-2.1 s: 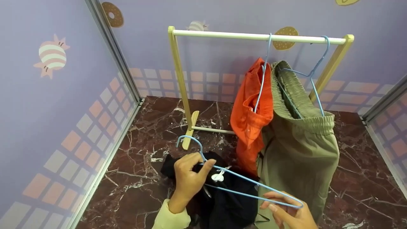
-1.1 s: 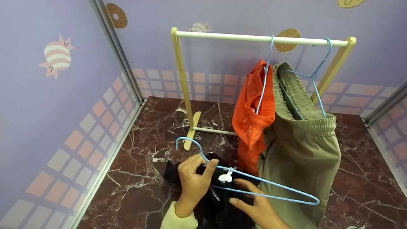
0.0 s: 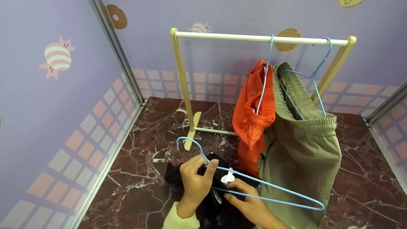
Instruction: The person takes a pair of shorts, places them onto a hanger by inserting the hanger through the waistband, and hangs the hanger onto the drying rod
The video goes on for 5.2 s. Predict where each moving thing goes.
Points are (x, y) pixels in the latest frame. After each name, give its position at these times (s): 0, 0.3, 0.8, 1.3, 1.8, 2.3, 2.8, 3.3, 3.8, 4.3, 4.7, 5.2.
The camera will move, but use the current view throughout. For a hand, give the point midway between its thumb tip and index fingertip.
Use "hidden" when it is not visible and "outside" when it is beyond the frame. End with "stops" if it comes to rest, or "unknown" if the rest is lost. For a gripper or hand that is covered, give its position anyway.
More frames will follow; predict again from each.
light blue wire hanger: (222, 169) (220, 167) (216, 166) (207, 163) (205, 162) (206, 161) (207, 163) (211, 164) (216, 165) (222, 167) (227, 171) (222, 166)
black shorts: (218, 196) (218, 196) (217, 194) (218, 192) (222, 190) (226, 191) (229, 191) stops
left hand: (210, 164) (208, 163) (202, 162) (192, 161) (190, 160) (194, 158) (195, 159) (200, 159) (204, 160) (208, 163) (212, 166) (207, 162)
right hand: (223, 189) (225, 193) (231, 194) (246, 193) (262, 185) (277, 178) (286, 170) (292, 169) (293, 170) (290, 172) (283, 172) (267, 173)

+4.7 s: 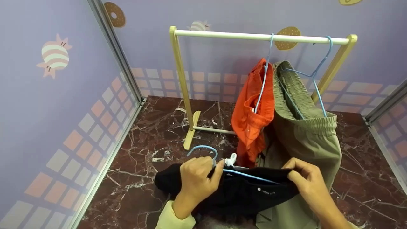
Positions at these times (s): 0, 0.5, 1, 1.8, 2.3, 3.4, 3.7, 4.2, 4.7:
light blue wire hanger: (227, 170) (221, 166) (217, 164) (220, 166) (224, 161) (235, 161) (235, 166) (234, 167) (234, 156)
left hand: (212, 166) (206, 162) (201, 160) (205, 162) (208, 161) (198, 163) (197, 166) (199, 163) (199, 147)
right hand: (282, 172) (267, 173) (272, 180) (263, 182) (276, 180) (286, 179) (281, 189) (277, 201) (273, 194)

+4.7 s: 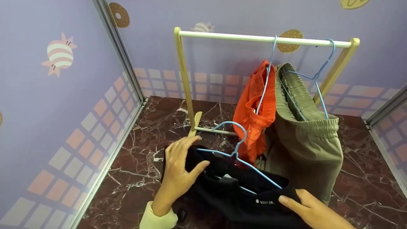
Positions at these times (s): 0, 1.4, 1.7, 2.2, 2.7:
light blue wire hanger: (236, 156) (235, 91) (237, 83) (239, 71) (229, 67)
black shorts: (229, 195) (222, 137) (222, 128) (230, 121) (223, 115)
left hand: (202, 147) (225, 158) (230, 161) (234, 161) (229, 158)
right hand: (275, 194) (241, 147) (239, 138) (234, 125) (225, 113)

